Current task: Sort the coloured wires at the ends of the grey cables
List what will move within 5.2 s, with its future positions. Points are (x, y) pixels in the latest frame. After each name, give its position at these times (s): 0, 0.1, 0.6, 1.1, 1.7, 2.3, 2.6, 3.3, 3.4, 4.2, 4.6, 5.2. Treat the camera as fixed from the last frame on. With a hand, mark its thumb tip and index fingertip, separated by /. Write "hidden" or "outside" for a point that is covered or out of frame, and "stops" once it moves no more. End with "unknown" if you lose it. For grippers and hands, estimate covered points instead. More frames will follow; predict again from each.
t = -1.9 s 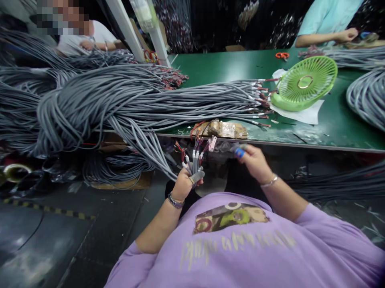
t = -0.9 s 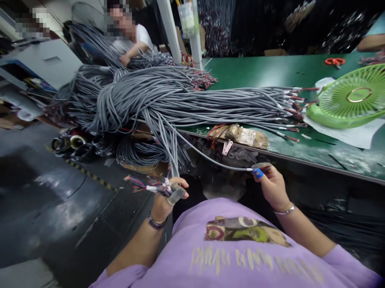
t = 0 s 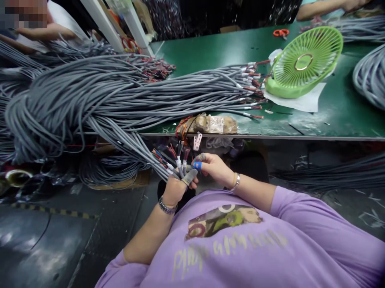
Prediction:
bunch of grey cables with coloured wire ends: (177, 168) (178, 168) (172, 162) (180, 166) (177, 166) (173, 166) (174, 166) (177, 167) (178, 167) (174, 166) (173, 162) (177, 150)
left hand: (196, 170)/(194, 174) (196, 169)/(193, 175) (192, 159)/(192, 163) (199, 167)/(197, 172) (197, 165)/(196, 172) (192, 163)/(193, 167) (193, 164)/(195, 170) (196, 167)/(196, 173) (196, 167)/(196, 173) (193, 165)/(194, 171) (193, 164)/(192, 170) (194, 159)/(193, 163)
right hand: (192, 164)/(195, 164) (191, 162)/(195, 163) (196, 167)/(200, 169) (193, 163)/(197, 164) (193, 161)/(198, 164) (195, 165)/(200, 166) (194, 162)/(197, 163) (192, 161)/(196, 163) (192, 162)/(195, 164) (194, 165)/(199, 165) (204, 157)/(205, 163) (199, 133)/(196, 145)

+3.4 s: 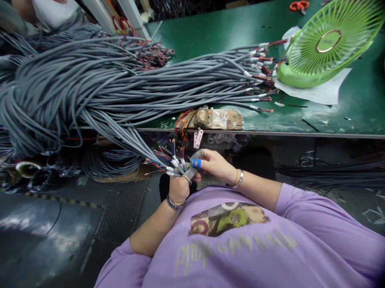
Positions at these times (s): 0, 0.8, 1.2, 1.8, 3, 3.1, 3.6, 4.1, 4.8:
bunch of grey cables with coloured wire ends: (177, 166) (172, 166) (171, 161) (175, 149) (176, 155) (177, 156) (178, 158) (180, 161) (169, 154)
left hand: (196, 166)/(196, 172) (193, 164)/(194, 170) (193, 163)/(192, 169) (194, 158)/(193, 162) (198, 161)/(195, 169) (199, 162)/(196, 170) (199, 164)/(196, 172) (202, 166)/(198, 173) (193, 157)/(190, 162)
right hand: (191, 162)/(196, 163) (194, 164)/(199, 164) (204, 156)/(206, 162) (200, 129)/(197, 142) (193, 154)/(198, 157) (193, 159)/(199, 158) (195, 159)/(198, 156) (199, 157)/(199, 152) (199, 132)/(198, 144)

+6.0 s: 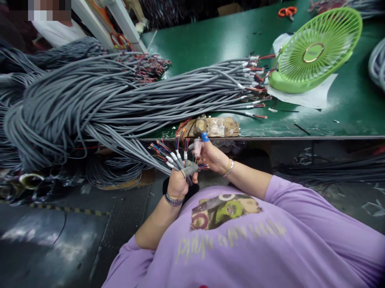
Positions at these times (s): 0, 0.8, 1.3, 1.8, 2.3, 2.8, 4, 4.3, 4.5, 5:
bunch of grey cables with coloured wire ends: (176, 160) (176, 162) (178, 163) (175, 165) (173, 164) (175, 164) (172, 166) (175, 166) (174, 167) (169, 167)
left hand: (197, 166)/(194, 171) (196, 159)/(196, 165) (198, 162)/(196, 167) (197, 165)/(197, 171) (193, 162)/(194, 167) (195, 162)/(195, 167) (193, 160)/(193, 165) (194, 162)/(194, 167) (194, 163)/(194, 169) (190, 162)/(190, 166)
right hand: (202, 131)/(196, 148) (201, 133)/(195, 149) (200, 132)/(196, 147) (202, 133)/(193, 145) (200, 140)/(197, 148) (198, 134)/(195, 146) (200, 136)/(194, 148) (198, 133)/(194, 145) (200, 133)/(193, 145) (198, 141)/(194, 146)

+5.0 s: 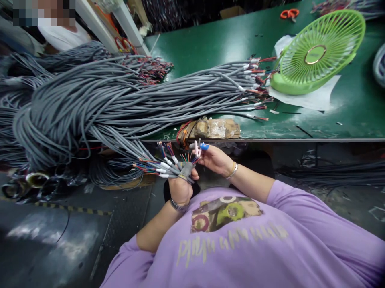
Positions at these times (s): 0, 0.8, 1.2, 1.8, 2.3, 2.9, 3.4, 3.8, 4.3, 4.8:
bunch of grey cables with coloured wire ends: (170, 168) (175, 167) (175, 166) (171, 173) (184, 176) (178, 171) (174, 176) (167, 175) (169, 175) (175, 163)
left hand: (191, 163)/(191, 167) (193, 162)/(193, 167) (194, 162)/(194, 167) (192, 168)/(193, 174) (202, 174)/(201, 178) (196, 168)/(197, 172) (194, 173)/(195, 179) (188, 170)/(192, 177) (191, 170)/(194, 173) (196, 166)/(198, 170)
right hand: (199, 143)/(195, 147) (199, 134)/(196, 145) (200, 134)/(195, 146) (204, 139)/(194, 154) (199, 170)/(202, 169) (200, 169)/(202, 167) (193, 169)/(199, 169) (196, 166)/(197, 167) (204, 154)/(201, 159) (202, 139)/(197, 152)

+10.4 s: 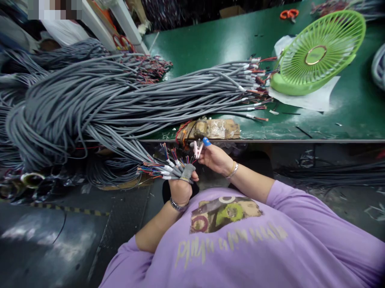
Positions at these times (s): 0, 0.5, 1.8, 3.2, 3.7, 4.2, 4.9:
bunch of grey cables with coloured wire ends: (171, 170) (175, 169) (173, 169) hidden hidden hidden (166, 176)
right hand: (200, 139)/(195, 148) (199, 135)/(194, 147) (199, 135)/(194, 147) (200, 138)/(194, 151) (198, 137)/(196, 148) (200, 137)/(194, 148) (200, 153)/(198, 157)

